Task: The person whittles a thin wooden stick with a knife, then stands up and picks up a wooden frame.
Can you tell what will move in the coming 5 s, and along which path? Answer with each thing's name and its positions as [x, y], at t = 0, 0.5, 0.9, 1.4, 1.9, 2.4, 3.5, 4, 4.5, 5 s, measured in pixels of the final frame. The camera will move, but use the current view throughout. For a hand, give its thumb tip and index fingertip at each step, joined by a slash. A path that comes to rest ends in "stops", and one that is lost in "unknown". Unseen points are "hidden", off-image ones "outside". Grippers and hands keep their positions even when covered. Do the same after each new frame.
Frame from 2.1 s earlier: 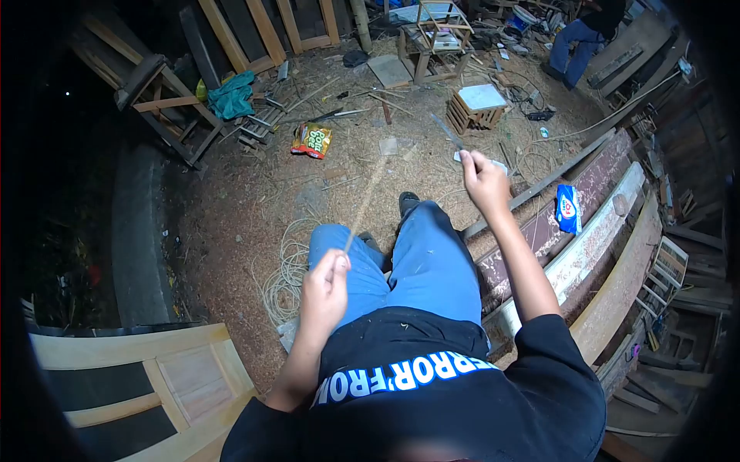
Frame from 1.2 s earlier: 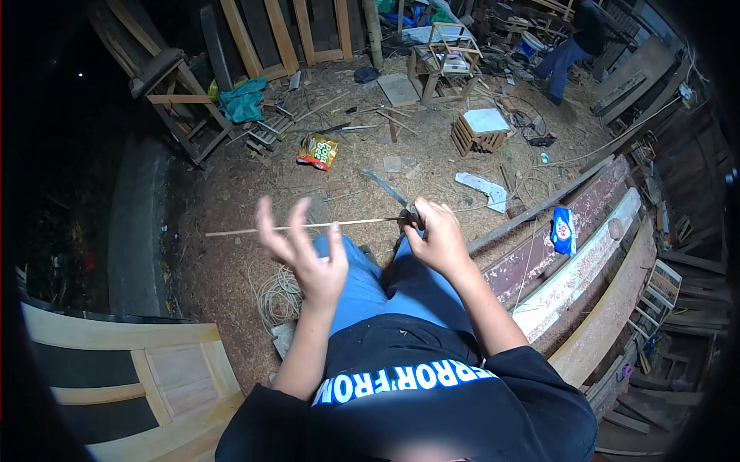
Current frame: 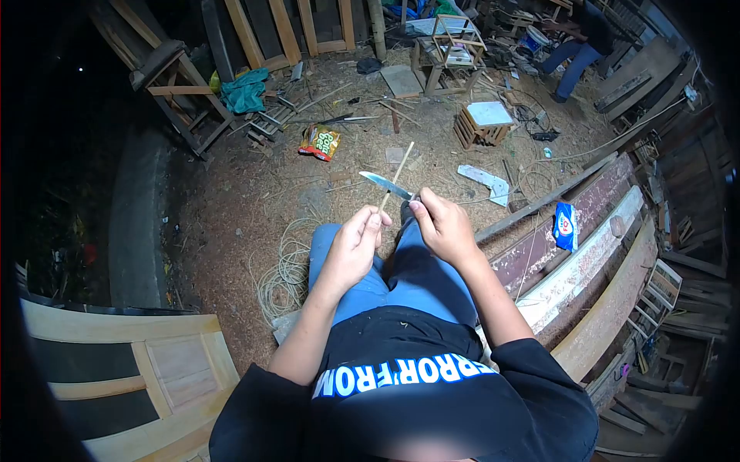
thin wooden stick: [383, 207] [380, 218] [374, 227] [361, 236] [336, 260] [359, 235] [375, 241] [378, 232] [373, 239] [368, 237]
knife with dark handle: [407, 194] [399, 211] [397, 218] [413, 188] [473, 174] [386, 227] [409, 194] [413, 195] [450, 157] [391, 210]
left hand: [380, 214]/[385, 227] [377, 227]/[381, 238] [371, 234]/[378, 251] [357, 244]/[362, 262] [332, 269]/[340, 280] [353, 237]/[365, 255] [371, 245]/[379, 264] [376, 241]/[382, 257] [369, 244]/[374, 259] [366, 245]/[372, 262]
right hand: [411, 204]/[426, 209] [398, 219]/[423, 222] [392, 222]/[424, 223] [408, 193]/[433, 200] [474, 170]/[477, 183] [387, 236]/[410, 240] [411, 203]/[443, 212] [417, 202]/[441, 213] [448, 167]/[459, 186] [396, 218]/[418, 221]

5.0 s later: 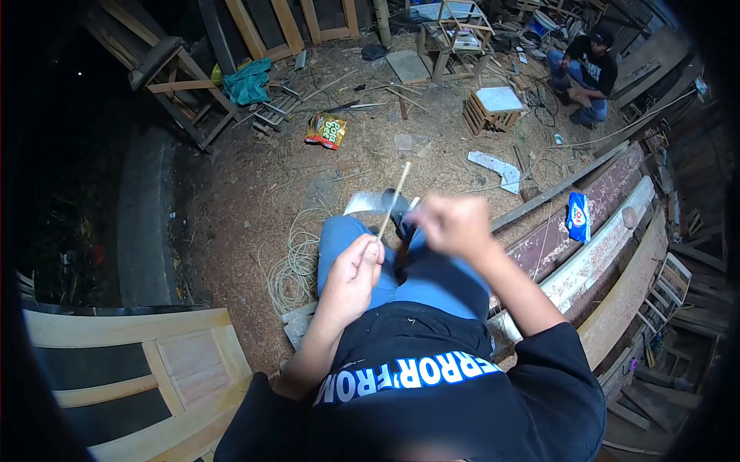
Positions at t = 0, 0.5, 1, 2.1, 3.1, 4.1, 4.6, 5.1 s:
thin wooden stick: [379, 236] [376, 245] [378, 224] [393, 225] [385, 221] [385, 229] [382, 229] [373, 223]
knife with dark handle: [402, 206] [457, 146] [424, 190] [433, 201] [407, 196] [408, 213] [404, 201] [403, 179]
left hand: [377, 244]/[383, 261] [370, 258]/[375, 273] [376, 234]/[381, 250] [391, 233]/[397, 244] [382, 229]/[386, 239] [384, 236]/[394, 244] [380, 238]/[388, 249] [375, 230]/[381, 242]
right hand: [408, 215]/[431, 217] [461, 154]/[468, 171] [417, 194]/[445, 200] [426, 208]/[455, 213] [408, 201]/[435, 204] [406, 219]/[432, 222] [405, 206]/[433, 209] [401, 187]/[426, 196]

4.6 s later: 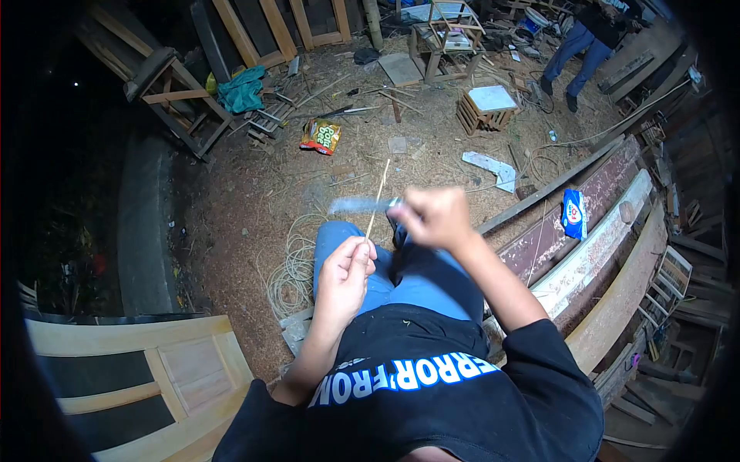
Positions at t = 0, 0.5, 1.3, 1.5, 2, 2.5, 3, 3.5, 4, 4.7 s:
knife with dark handle: [388, 206] [389, 184] [383, 223] [406, 175] [388, 213] [389, 222] [398, 211] [389, 214] [390, 206] [391, 187]
left hand: [366, 244]/[374, 254] [361, 235]/[368, 247] [364, 243]/[372, 250] [368, 253]/[376, 261] [367, 239]/[379, 242] [371, 247]/[379, 254] [360, 250]/[374, 266] [357, 250]/[367, 271] [366, 246]/[375, 266] [355, 231]/[364, 249]
right hand: [390, 211]/[418, 213] [387, 192]/[412, 200] [384, 216]/[411, 216] [405, 182]/[420, 195] [387, 218]/[417, 214] [383, 234]/[418, 224] [393, 216]/[424, 217] [383, 223]/[419, 220] [383, 221]/[416, 215] [387, 194]/[416, 202]

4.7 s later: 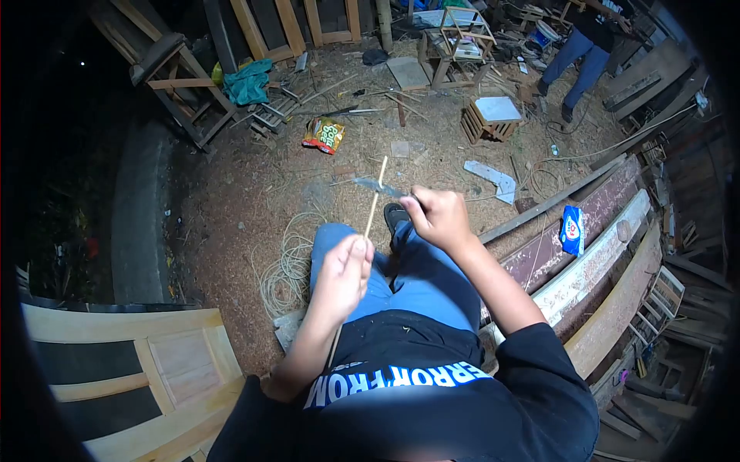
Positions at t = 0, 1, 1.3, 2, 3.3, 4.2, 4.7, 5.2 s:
thin wooden stick: [367, 234] [376, 235] [390, 237] [391, 231] [425, 243] [399, 248] [397, 259] [389, 234]
knife with dark handle: [400, 195] [435, 173] [420, 172] [420, 182] [464, 173] [439, 212] [458, 168] [408, 240]
left hand: [363, 238]/[371, 256] [370, 239]/[379, 258] [384, 242]/[393, 259] [382, 243]/[392, 254] [421, 253]/[424, 269] [393, 259]/[399, 277] [388, 273]/[392, 289] [382, 260]/[387, 269]
right hand: [396, 202]/[423, 211] [427, 178]/[435, 199] [403, 181]/[402, 190] [429, 191]/[433, 201] [465, 185]/[477, 196] [437, 216]/[462, 224] [462, 174]/[471, 186] [409, 247]/[435, 246]

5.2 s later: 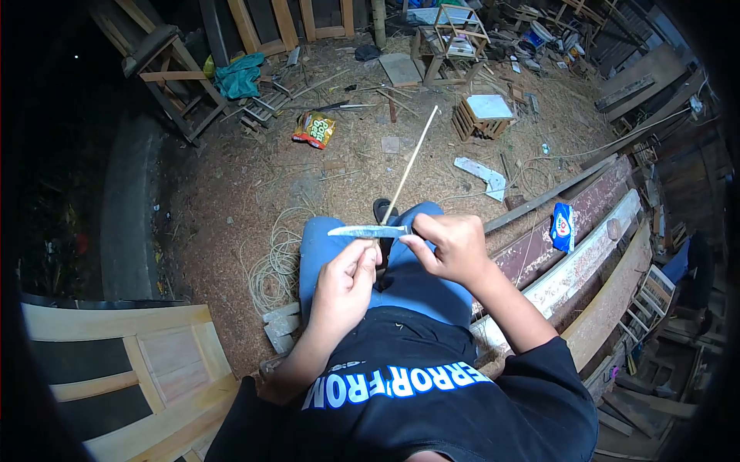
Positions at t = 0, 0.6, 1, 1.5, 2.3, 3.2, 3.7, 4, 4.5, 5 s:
thin wooden stick: [382, 225] [382, 236] [380, 234] [377, 238] [361, 240] [384, 222] [402, 222] [401, 236] [410, 202] [429, 143]
knife with dark handle: [401, 232] [435, 179] [412, 203] [425, 195] [452, 166] [403, 222] [408, 226] [432, 201] [486, 176] [489, 200]
left hand: [374, 252]/[380, 261] [377, 255]/[381, 267] [376, 253]/[379, 261] [374, 254]/[373, 258] [358, 255]/[366, 261] [377, 245]/[382, 258] [392, 249]/[395, 261] [395, 253]/[396, 266] [404, 215]/[409, 219] [435, 145]/[435, 141]
right hand: [402, 239]/[428, 239] [431, 188]/[451, 195] [416, 208]/[437, 212] [426, 201]/[442, 206] [454, 172]/[459, 183] [402, 229]/[428, 230] [412, 232]/[436, 232] [455, 186]/[460, 189] [483, 177]/[477, 194] [475, 202]/[476, 213]

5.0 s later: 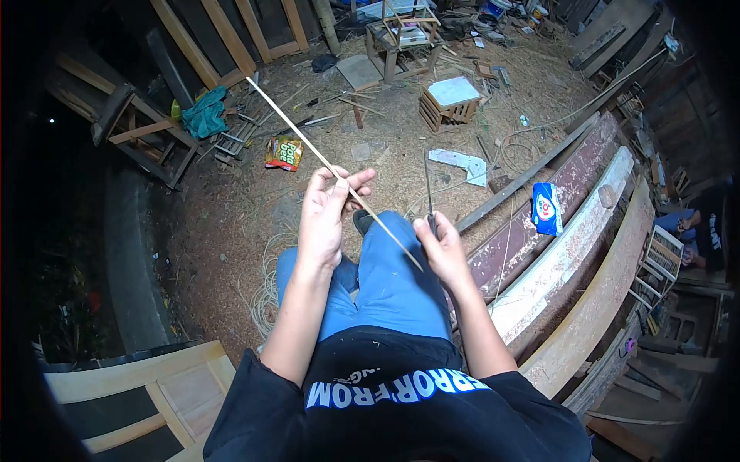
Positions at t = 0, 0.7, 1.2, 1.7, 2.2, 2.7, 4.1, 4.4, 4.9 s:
thin wooden stick: [339, 177] [452, 218] [471, 240] [506, 264] [535, 284] [517, 270] [508, 235] [508, 235] hidden
knife with dark handle: [431, 214] [517, 257] [535, 248] [529, 271] [536, 283] [523, 280] [485, 220] [444, 161] [484, 60]
left hand: [344, 178]/[347, 171] [426, 183]/[425, 165] [445, 251]/[443, 254] [494, 272]/[494, 275] [512, 296]/[508, 291] [486, 235]/[482, 236] [364, 177]/[367, 181] [344, 149]/[347, 156] [333, 56]/[333, 63]
right hand: [414, 220]/[420, 230] [500, 267]/[510, 269] [536, 251]/[533, 252] [529, 274]/[524, 275] [531, 283]/[529, 288] [518, 285]/[522, 284] [475, 226]/[486, 221] [437, 163]/[444, 159] [475, 56]/[479, 62]

